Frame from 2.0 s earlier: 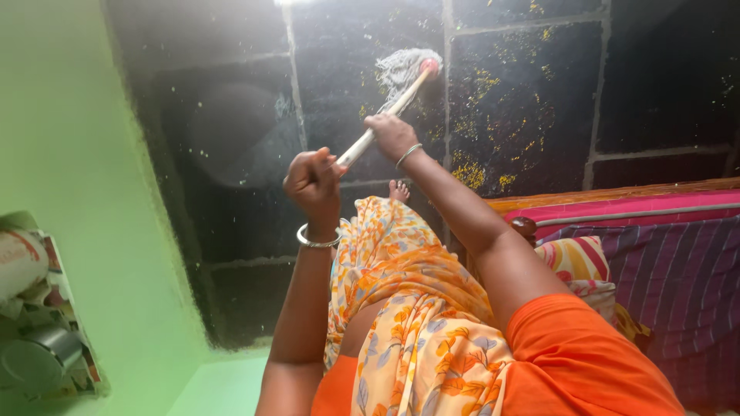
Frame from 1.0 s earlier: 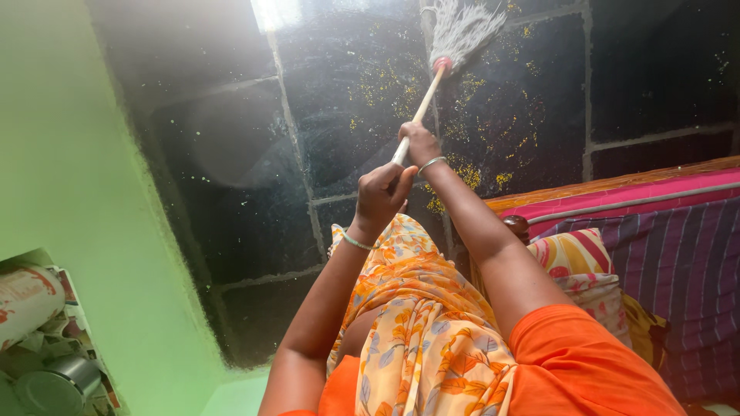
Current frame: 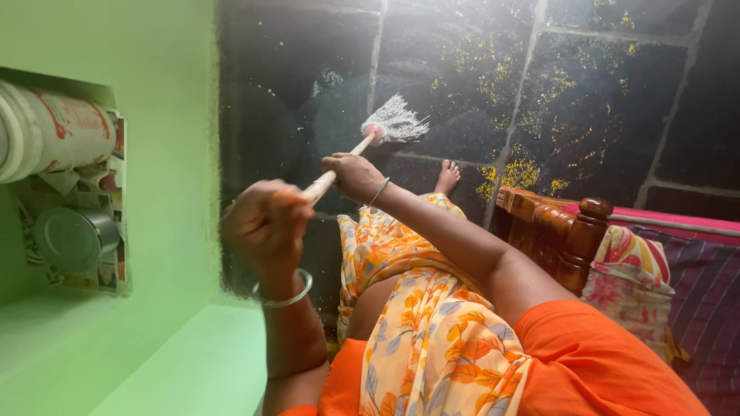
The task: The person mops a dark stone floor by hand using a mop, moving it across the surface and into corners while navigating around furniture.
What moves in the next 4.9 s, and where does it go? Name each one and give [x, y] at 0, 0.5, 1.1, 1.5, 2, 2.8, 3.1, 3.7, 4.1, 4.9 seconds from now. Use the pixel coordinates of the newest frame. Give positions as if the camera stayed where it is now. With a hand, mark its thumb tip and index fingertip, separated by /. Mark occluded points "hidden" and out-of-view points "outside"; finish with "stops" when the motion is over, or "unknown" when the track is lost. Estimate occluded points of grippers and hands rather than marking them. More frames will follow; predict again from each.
wooden-handled string mop: [362, 146] [327, 151] [397, 108] [471, 149] [443, 165] [314, 187] [331, 199] [349, 212] [350, 206] [348, 133]
left hand: [287, 188]/[297, 199] [93, 339]/[147, 299] [372, 149]/[374, 163] [440, 176]/[426, 191] [383, 182]/[385, 193] [213, 272]/[217, 266] [227, 283]/[230, 283] [242, 281]/[244, 281] [237, 284]/[241, 284] [267, 167]/[264, 166]
right hand: [330, 178]/[326, 172] [305, 183]/[300, 172] [389, 126]/[386, 123] [440, 175]/[441, 171] [406, 196]/[406, 193] [389, 160]/[386, 149] [387, 135]/[382, 131] [375, 122]/[371, 116] [366, 142]/[364, 144] outside

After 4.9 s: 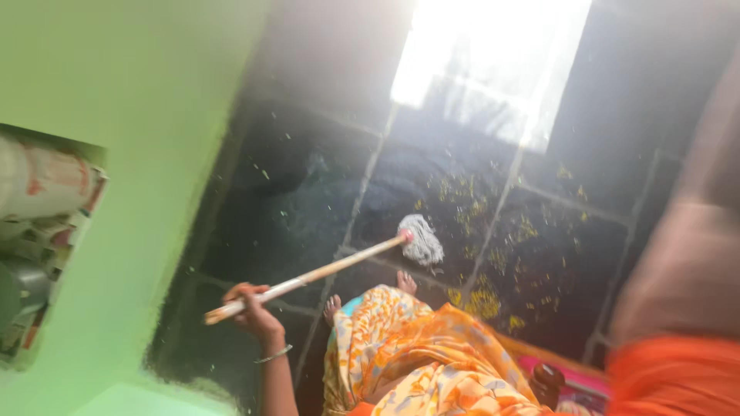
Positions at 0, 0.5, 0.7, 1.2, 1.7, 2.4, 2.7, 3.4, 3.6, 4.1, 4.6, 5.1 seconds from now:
wooden-handled string mop: [335, 267] [394, 282] [403, 283] [342, 284] [185, 298] [154, 345] [241, 323] [455, 395] [461, 407] [411, 396] [246, 378] outside
left hand: [247, 290]/[245, 286] [390, 310]/[385, 298] [436, 370]/[431, 355] [339, 391]/[324, 391] [206, 402]/[204, 406] outside outside outside outside outside outside outside
right hand: [482, 173]/[486, 168] [444, 242]/[435, 230] [415, 293]/[406, 270] [358, 285]/[352, 290] [242, 314]/[226, 312] [193, 360]/[189, 361] [263, 338]/[256, 333] [422, 388]/[421, 381] [425, 395]/[426, 392] [392, 389]/[392, 389] [266, 387]/[257, 384] outside

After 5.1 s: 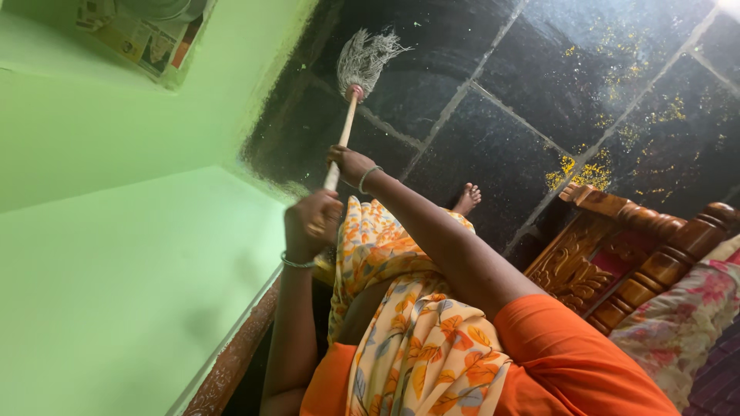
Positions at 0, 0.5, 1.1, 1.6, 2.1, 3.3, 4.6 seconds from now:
wooden-handled string mop: [347, 129] [417, 149] [534, 236] [527, 303] [504, 301] [253, 225] [383, 293]
left hand: [334, 200]/[334, 208] [359, 193]/[361, 206] [493, 274]/[490, 268] [502, 314]/[495, 312] [478, 348]/[467, 345] [284, 318]/[279, 325] [388, 398]/[379, 388]
right hand: [332, 169]/[326, 165] [379, 174]/[378, 159] [483, 233]/[484, 225] [484, 282]/[488, 276] [466, 289]/[467, 286] [281, 256]/[271, 257] [381, 298]/[376, 295]

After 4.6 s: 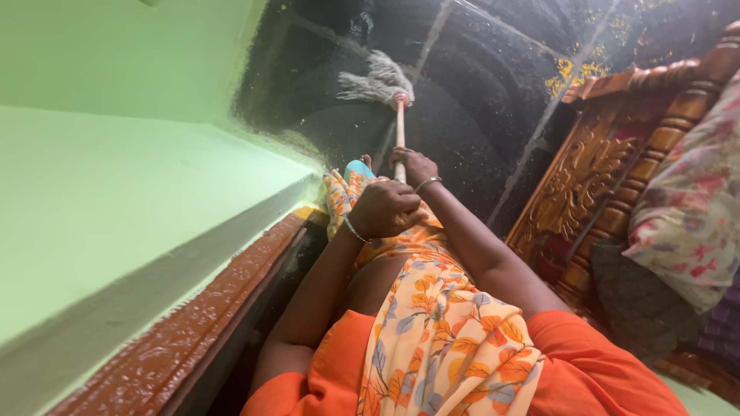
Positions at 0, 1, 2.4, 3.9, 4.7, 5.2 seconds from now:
wooden-handled string mop: [400, 131] [483, 228] [361, 221] [402, 297] [386, 334] [439, 355]
left hand: [425, 214]/[412, 208] [463, 275]/[460, 272] [349, 298]/[340, 298] [378, 393]/[376, 387] outside [401, 415]/[399, 402]
right hand: [397, 166]/[392, 164] [450, 236]/[451, 234] [352, 236]/[339, 229] [379, 290]/[376, 288] [367, 329]/[364, 324] [409, 347]/[408, 341]

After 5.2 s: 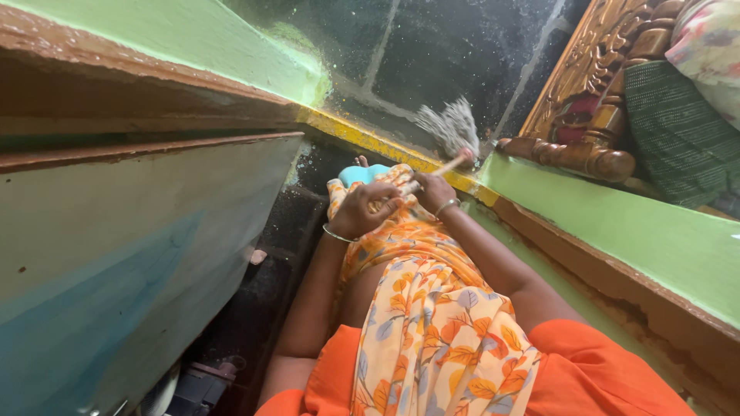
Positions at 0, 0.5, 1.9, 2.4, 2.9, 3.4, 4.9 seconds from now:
wooden-handled string mop: [445, 169] [417, 175] [335, 272] [403, 317] [412, 353] [353, 344] [356, 403]
left hand: [400, 203]/[398, 197] [386, 217]/[379, 216] [285, 355]/[282, 352] [351, 371]/[352, 363] outside/[366, 410] outside outside
right hand: [412, 190]/[411, 184] [396, 196]/[394, 194] [328, 272]/[325, 270] [381, 303]/[382, 302] [389, 335]/[391, 330] [357, 328]/[353, 326] [350, 381]/[350, 366]

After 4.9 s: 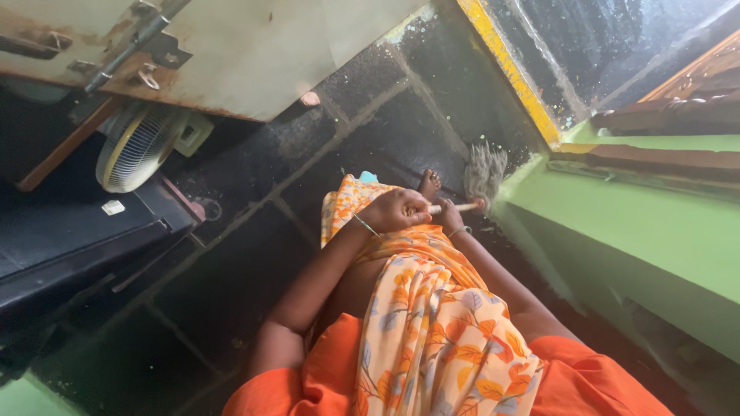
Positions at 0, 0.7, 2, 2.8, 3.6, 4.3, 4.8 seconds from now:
wooden-handled string mop: [461, 208] [390, 155] [394, 221] [420, 317] [268, 244] [145, 294] [169, 279]
left hand: [428, 220]/[424, 215] [359, 216]/[356, 216] [339, 256]/[335, 252] [388, 369]/[386, 358] [246, 348]/[241, 345] [170, 354]/[166, 352] [176, 353]/[172, 345]
right hand: [422, 214]/[430, 198] [373, 176]/[370, 175] [361, 229]/[362, 219] [397, 302]/[400, 295] [281, 259]/[276, 257] [197, 304]/[189, 302] [209, 288]/[204, 284]

